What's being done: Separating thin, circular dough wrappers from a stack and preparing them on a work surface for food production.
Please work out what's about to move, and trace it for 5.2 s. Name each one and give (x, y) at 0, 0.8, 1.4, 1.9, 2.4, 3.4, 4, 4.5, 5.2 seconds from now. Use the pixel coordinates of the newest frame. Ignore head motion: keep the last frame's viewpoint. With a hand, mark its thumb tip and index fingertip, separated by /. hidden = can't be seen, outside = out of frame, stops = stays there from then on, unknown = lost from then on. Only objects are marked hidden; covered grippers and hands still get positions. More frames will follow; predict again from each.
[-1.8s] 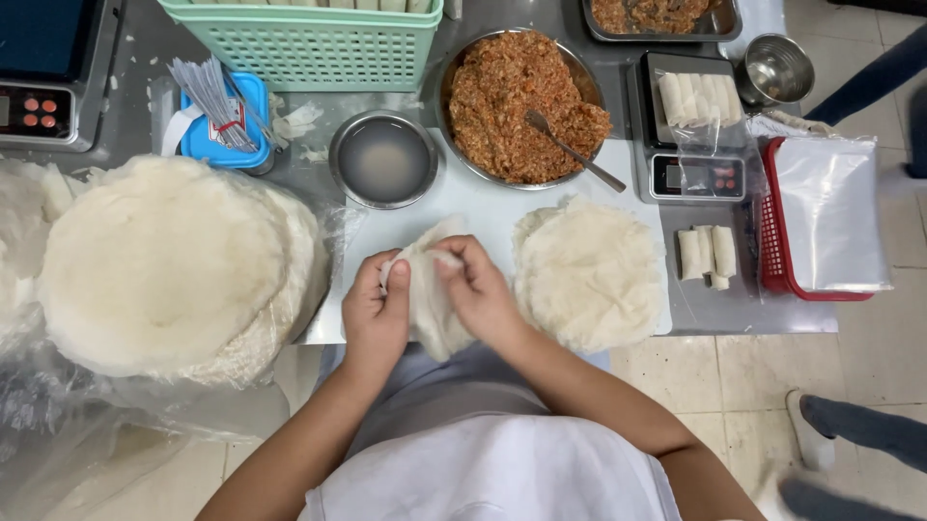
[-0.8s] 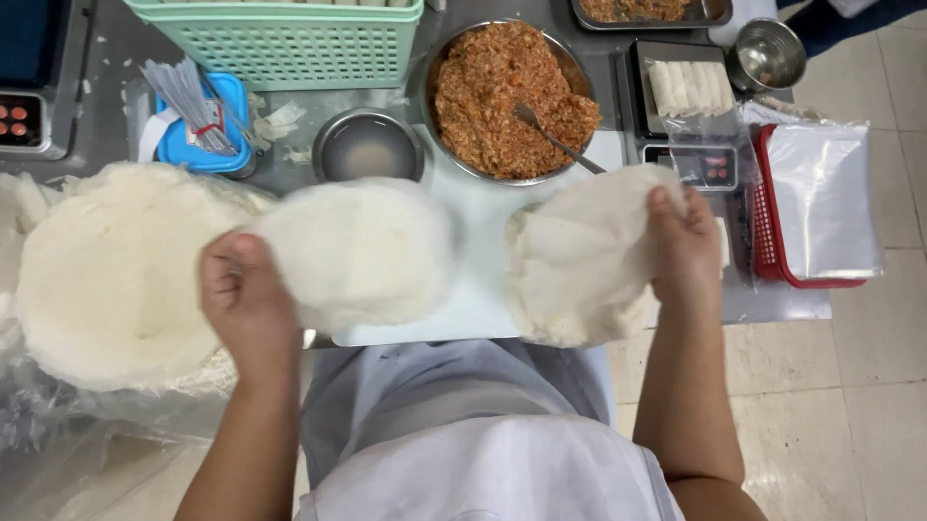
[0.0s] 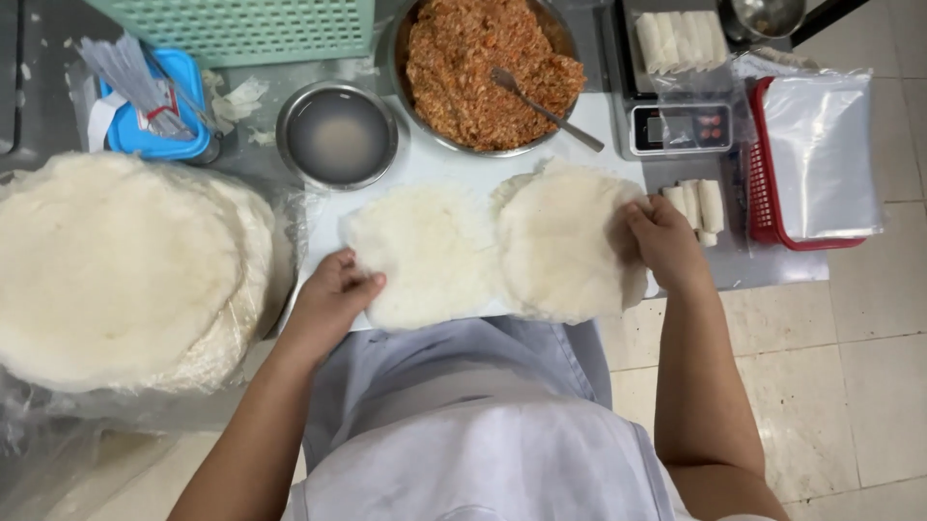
thin round dough wrapper: hidden hidden hidden hidden hidden (503, 246) (611, 248) (601, 279) (570, 246)
thin layered dough wrappers: (423, 256) (415, 251) (420, 268) (425, 274) (418, 293) (368, 278) (294, 271) (429, 254) (420, 246)
left hand: (381, 279)/(359, 265) (402, 321)/(395, 284) (398, 319)/(394, 285) (389, 285)/(393, 263) (370, 258)/(380, 250) (261, 254)/(283, 251) (246, 244)/(259, 242) (344, 222)/(354, 233) (371, 292)/(384, 285)
right hand: (633, 207)/(629, 205) (431, 286)/(427, 273) (420, 265)/(418, 243) (412, 290)/(412, 258) (426, 245)/(418, 246) (576, 182)/(571, 195) (651, 179)/(637, 195) (681, 191)/(675, 196) (396, 325)/(391, 294)

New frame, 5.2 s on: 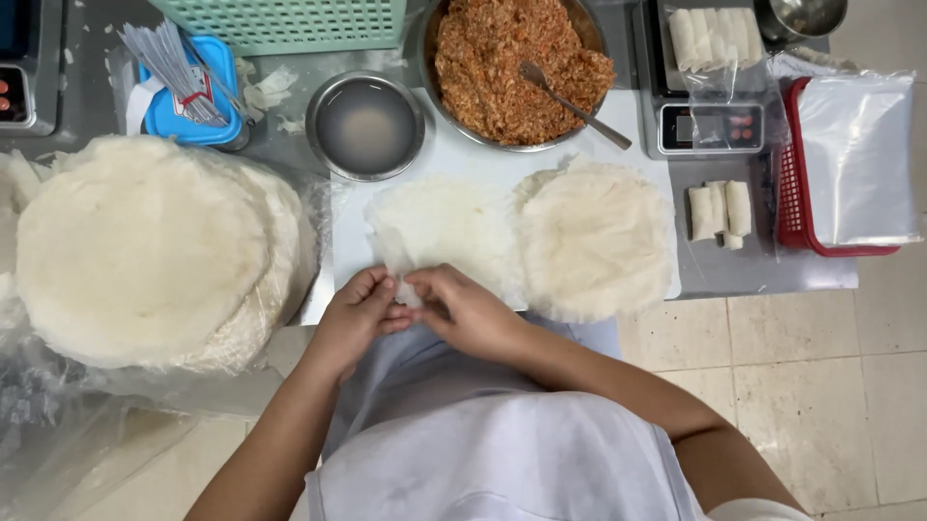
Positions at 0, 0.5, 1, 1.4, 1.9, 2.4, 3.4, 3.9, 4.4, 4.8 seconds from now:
thin round dough wrapper: hidden hidden hidden hidden hidden hidden (496, 250) (529, 234) (550, 231) (604, 248)
thin layered dough wrappers: (442, 236) (438, 237) (437, 235) (434, 247) (440, 248) (425, 260) (393, 259) (367, 253) (321, 260) (221, 267)
left hand: (392, 280)/(404, 274) (421, 306)/(411, 281) (413, 302)/(401, 275) (411, 302)/(401, 282) (425, 272)/(406, 244) (389, 250)/(391, 248) (308, 222)/(331, 234) (244, 218)/(269, 226) (171, 225)/(186, 234) (194, 260)/(188, 230)
right hand: (416, 313)/(412, 283) (442, 289)/(438, 271) (435, 295)/(428, 280) (457, 258)/(450, 244) (436, 292)/(435, 256) (445, 269)/(438, 260) (534, 190)/(512, 197) (603, 174)/(577, 183) (643, 172)/(614, 170) (624, 190)/(573, 195)

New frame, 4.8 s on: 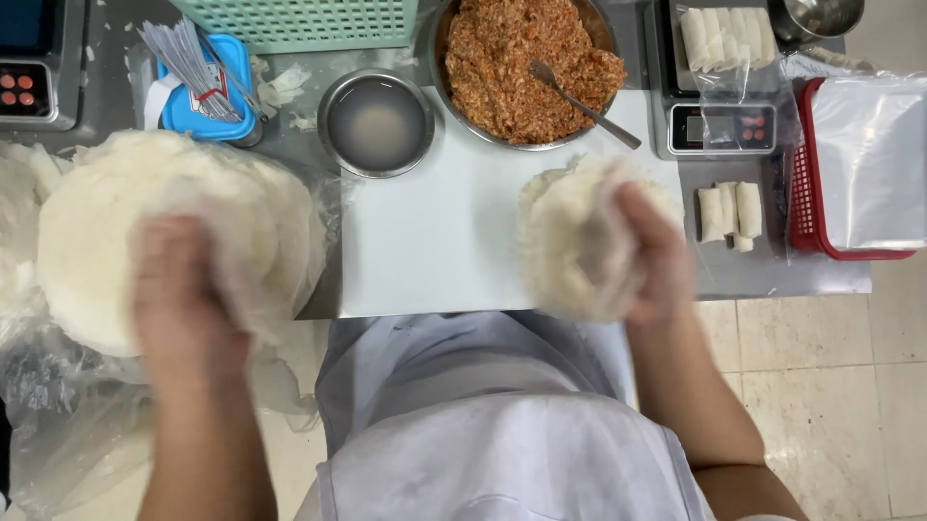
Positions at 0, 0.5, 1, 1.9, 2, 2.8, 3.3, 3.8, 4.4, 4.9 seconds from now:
thin round dough wrapper: (611, 246) (455, 301) (610, 263) (789, 289) (799, 291) (822, 279) (801, 250) (597, 242) (591, 240) (606, 230)
thin layered dough wrappers: (232, 260) (426, 282) (578, 255) (604, 243) (604, 243) (606, 241) (468, 257) (419, 271) (416, 257) (417, 273)
left hand: (205, 252)/(200, 223) (442, 303)/(441, 272) (464, 306)/(484, 290) (566, 210)/(553, 186) (561, 212)/(550, 195) (577, 218)/(576, 190) (447, 259)/(451, 224) (365, 275)/(357, 233) (367, 276)/(361, 244) (410, 283)/(407, 245)
right hand: (632, 188)/(581, 192) (411, 318)/(452, 270) (671, 250)/(659, 234) (861, 265)/(843, 239) (869, 268)/(850, 240) (895, 262)/(876, 233) (863, 219)/(865, 206) (669, 206)/(666, 205) (659, 197)/(660, 189) (475, 212)/(459, 212)

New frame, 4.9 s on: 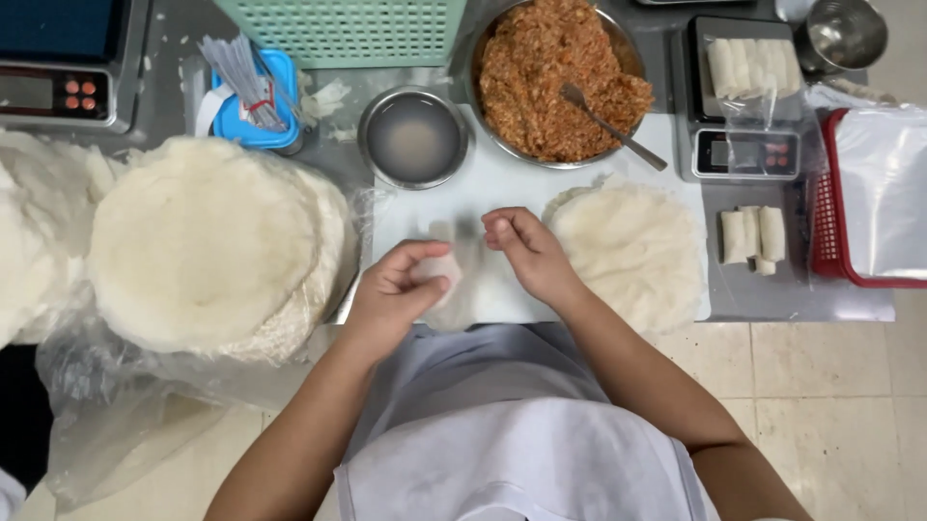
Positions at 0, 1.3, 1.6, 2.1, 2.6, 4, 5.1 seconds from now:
thin layered dough wrappers: (446, 278) (573, 299) (577, 301) (566, 299) (561, 301) (560, 291) (496, 273)
left hand: (441, 288)/(439, 251) (509, 285)/(511, 277) (525, 265)/(531, 260) (520, 252)/(520, 246) (518, 245)/(512, 255) (481, 242)/(480, 252) (443, 291)/(440, 243)
right hand: (505, 221)/(489, 221) (585, 232)/(536, 231) (588, 232)/(535, 231) (597, 237)/(538, 233) (596, 237)/(534, 230) (666, 240)/(553, 218) (569, 243)/(543, 220)

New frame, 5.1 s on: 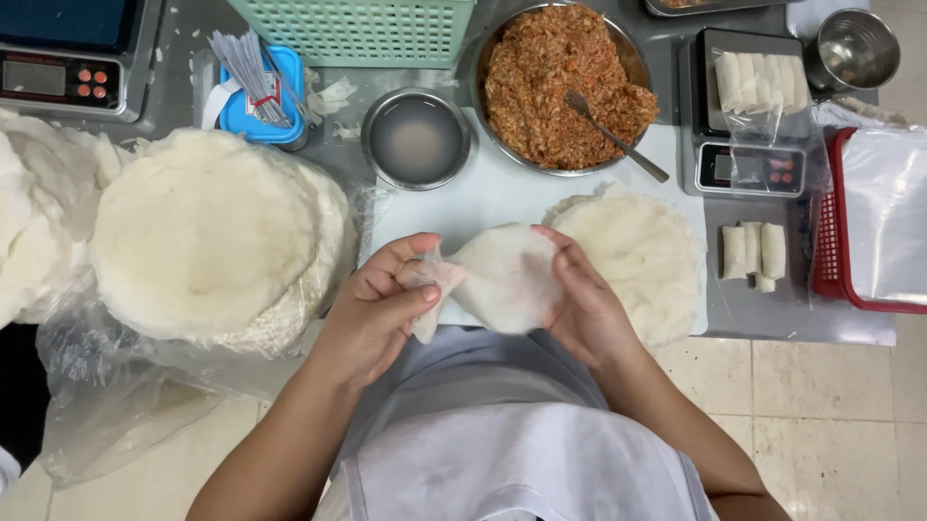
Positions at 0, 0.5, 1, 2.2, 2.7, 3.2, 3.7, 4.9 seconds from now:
thin layered dough wrappers: (490, 279) (399, 304) (382, 304) (399, 305) (410, 299) (412, 309) (392, 286) (342, 303)
left hand: (434, 295)/(435, 248) (389, 320)/(389, 261) (384, 321)/(387, 265) (379, 320)/(403, 284) (394, 300)/(393, 284) (407, 293)/(402, 281) (367, 284)/(359, 278) (312, 292)/(293, 264)
right hand: (563, 254)/(539, 229) (433, 296)/(419, 290) (401, 295)/(413, 296) (438, 285)/(427, 288) (437, 281)/(428, 291) (443, 273)/(431, 282) (442, 265)/(445, 266) (406, 274)/(399, 269)

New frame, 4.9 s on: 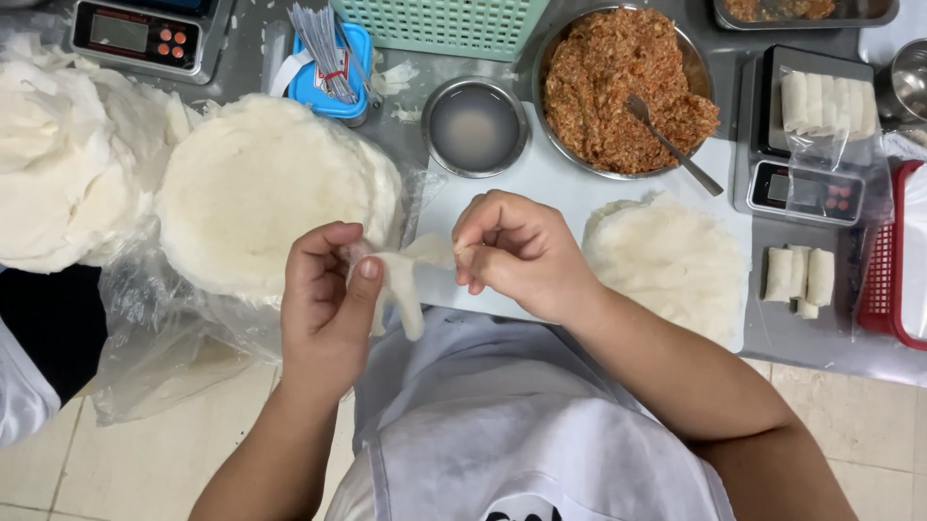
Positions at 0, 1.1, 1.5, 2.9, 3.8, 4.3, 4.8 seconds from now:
thin layered dough wrappers: (401, 278) (379, 282) (374, 283) (382, 302) (398, 299) (392, 296) (392, 286)
left hand: (373, 264)/(358, 235) (331, 261)/(302, 254) (328, 267)/(298, 269) (332, 274)/(301, 277) (350, 259)/(321, 264) (338, 260)/(308, 268) (352, 258)/(322, 265)
right hand: (464, 256)/(460, 251) (499, 250)/(499, 244) (482, 261)/(479, 251) (464, 262)/(454, 271) (461, 266)/(453, 273) (474, 256)/(467, 260) (500, 234)/(497, 233)

